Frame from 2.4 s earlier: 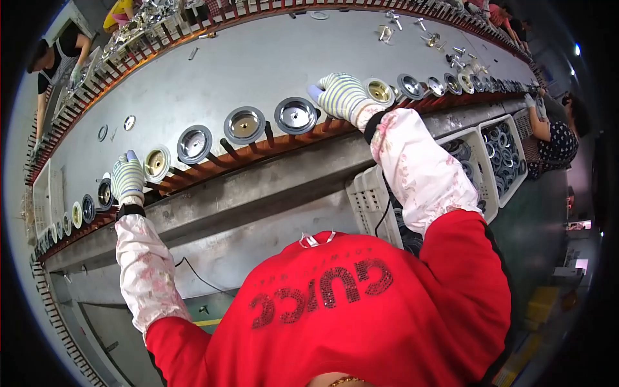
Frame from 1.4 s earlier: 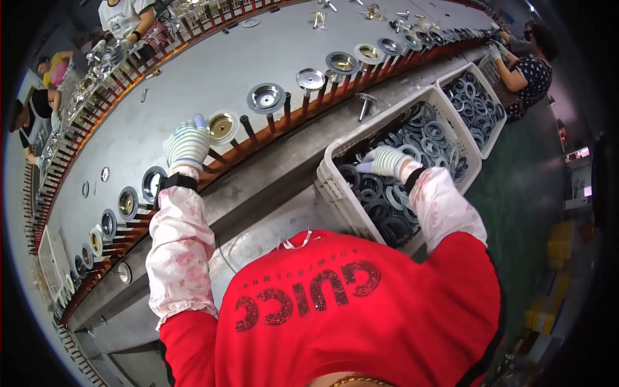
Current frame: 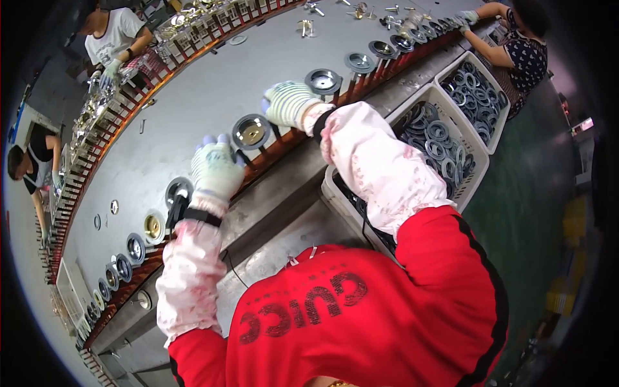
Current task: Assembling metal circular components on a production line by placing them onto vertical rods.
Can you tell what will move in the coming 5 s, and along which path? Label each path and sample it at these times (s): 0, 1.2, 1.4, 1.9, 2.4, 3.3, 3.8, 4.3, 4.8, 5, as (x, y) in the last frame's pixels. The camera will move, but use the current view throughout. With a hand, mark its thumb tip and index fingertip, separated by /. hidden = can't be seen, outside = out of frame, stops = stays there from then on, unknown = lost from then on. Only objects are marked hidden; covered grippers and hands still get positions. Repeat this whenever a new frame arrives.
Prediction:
gray plastic ring: hidden (184, 206) (176, 216) (157, 232) (137, 254) (128, 286) (123, 302) (122, 297) (121, 293) (116, 275)
left hand: (236, 157)/(227, 144) (179, 179)/(176, 186) (165, 191)/(163, 201) (142, 211)/(142, 219) (113, 227)/(124, 237) (113, 261)/(122, 269) (109, 280)/(110, 289) (100, 305)/(103, 309) (99, 278)/(103, 284) (95, 259)/(97, 263)
right hand: (267, 103)/(272, 101) (258, 99)/(260, 90) (291, 86)/(295, 82) (266, 101)/(269, 92) (245, 111)/(246, 102) (197, 190)/(202, 180) (189, 209)/(189, 200) (152, 254)/(153, 239) (168, 214)/(171, 205) (175, 178)/(178, 174)

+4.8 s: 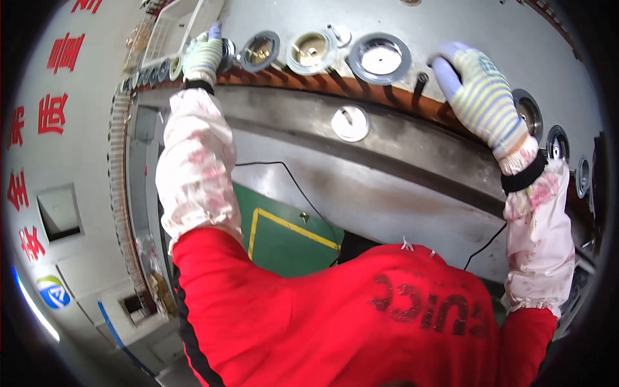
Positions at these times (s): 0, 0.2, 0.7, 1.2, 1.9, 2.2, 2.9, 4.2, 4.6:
gray plastic ring: (223, 55) (241, 36) (242, 49) hidden hidden hidden hidden hidden hidden
left hand: (218, 23)/(210, 34) (239, 4)/(229, 11) (246, 18)/(238, 27) (223, 17)/(218, 30) (325, 38)/(330, 26) (422, 77)/(436, 64) (507, 93)/(520, 74) (456, 49)/(424, 49) (440, 36)/(408, 34)
right hand: (443, 61)/(441, 57) (466, 51)/(461, 49) (453, 60)/(453, 55) (447, 58)/(453, 54) (489, 68)/(492, 76) (466, 42)/(467, 47) (539, 101)/(534, 96) (555, 147)/(564, 135) (548, 146)/(558, 127)

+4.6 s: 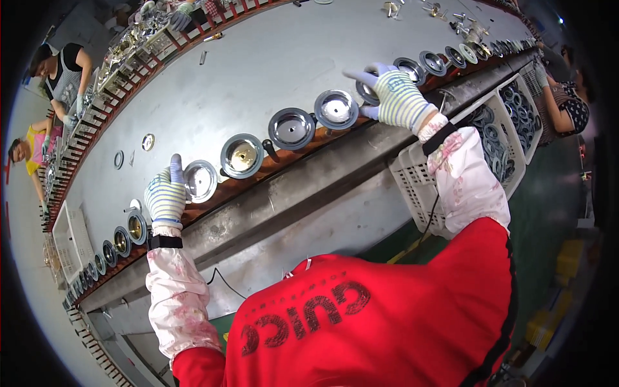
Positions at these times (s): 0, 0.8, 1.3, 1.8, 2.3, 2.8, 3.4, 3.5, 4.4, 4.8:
left hand: (180, 162)/(174, 175) (148, 186)/(156, 204) (130, 177)/(125, 172) (291, 140)/(271, 93) (249, 150)/(237, 122) (220, 170)/(209, 149) (172, 156)/(167, 160) (148, 171)/(146, 171) (111, 176)/(104, 178) (204, 125)/(200, 110)
right hand: (367, 105)/(357, 77) (333, 135)/(322, 115) (299, 133)/(285, 108) (322, 156)/(310, 118) (350, 192)/(342, 165) (348, 198)/(336, 176) (364, 203)/(351, 185) (358, 203)/(345, 188) (440, 154)/(443, 153) (429, 134)/(429, 139)

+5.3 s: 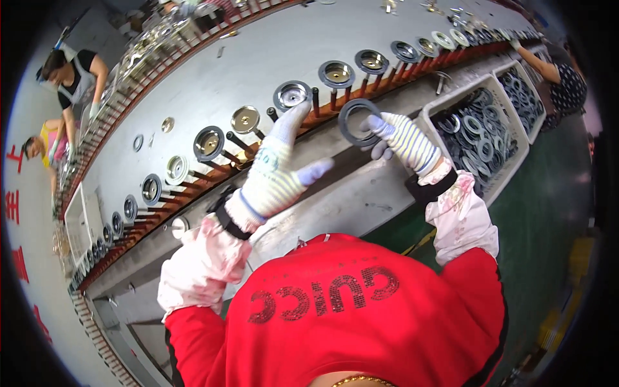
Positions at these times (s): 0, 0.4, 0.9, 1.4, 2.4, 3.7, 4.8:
gray plastic ring: (360, 122) (268, 119) (238, 143) hidden hidden hidden hidden
left hand: (328, 165)/(306, 104) (294, 117)/(281, 93) (245, 159)/(243, 145) (228, 174)/(219, 166) (200, 155)/(197, 151) (298, 83)/(278, 90) (427, 66)/(421, 54)
right hand: (370, 116)/(364, 131) (322, 144)/(305, 166) (330, 183)/(321, 193) (334, 193)/(328, 198) (388, 128)/(380, 130) (492, 123)/(490, 116) (466, 61)/(461, 48)

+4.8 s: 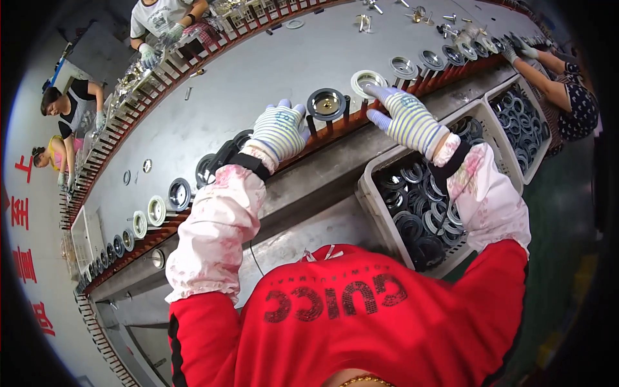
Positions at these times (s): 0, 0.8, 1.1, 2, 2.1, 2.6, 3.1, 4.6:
left hand: (301, 133)/(299, 114) (249, 164)/(246, 147) (226, 171)/(225, 157) (204, 201)/(188, 173) (213, 192)/(198, 159) (297, 106)/(290, 111) (259, 117)/(253, 127) (327, 102)/(314, 85)
right hand: (372, 112)/(368, 89) (576, 236)/(581, 227) (400, 74)/(396, 59) (328, 78)/(332, 73) (345, 74)/(348, 72) (307, 94)/(316, 98) (350, 75)/(358, 80) (473, 143)/(478, 144)

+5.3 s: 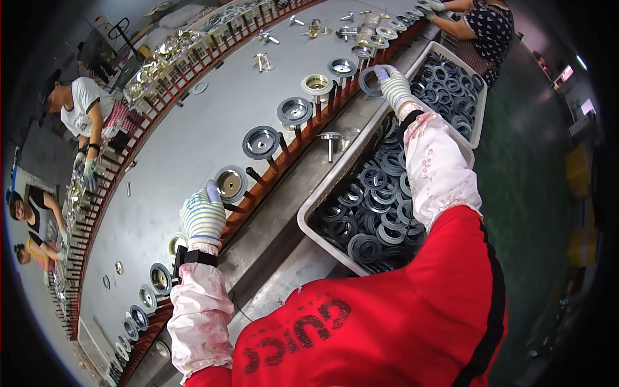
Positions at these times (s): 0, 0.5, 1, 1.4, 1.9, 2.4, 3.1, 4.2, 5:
gray plastic ring: (373, 80) (344, 68) (331, 77) (320, 97) (300, 132) (267, 148) hidden hidden hidden
left hand: (212, 184)/(210, 196) (193, 217)/(193, 222) (172, 240)/(176, 246) (159, 256)/(166, 263) (146, 274)/(154, 283) (134, 289)/(142, 295) (272, 196)/(231, 158) (208, 217)/(206, 222) (184, 254)/(181, 247)
right hand: (374, 68)/(376, 71) (337, 48)/(346, 50) (315, 66)/(325, 65) (295, 85)/(307, 93) (271, 118)/(284, 126) (238, 137)/(255, 144) (233, 160)/(232, 157) (222, 182)/(237, 174) (231, 173)/(242, 166)

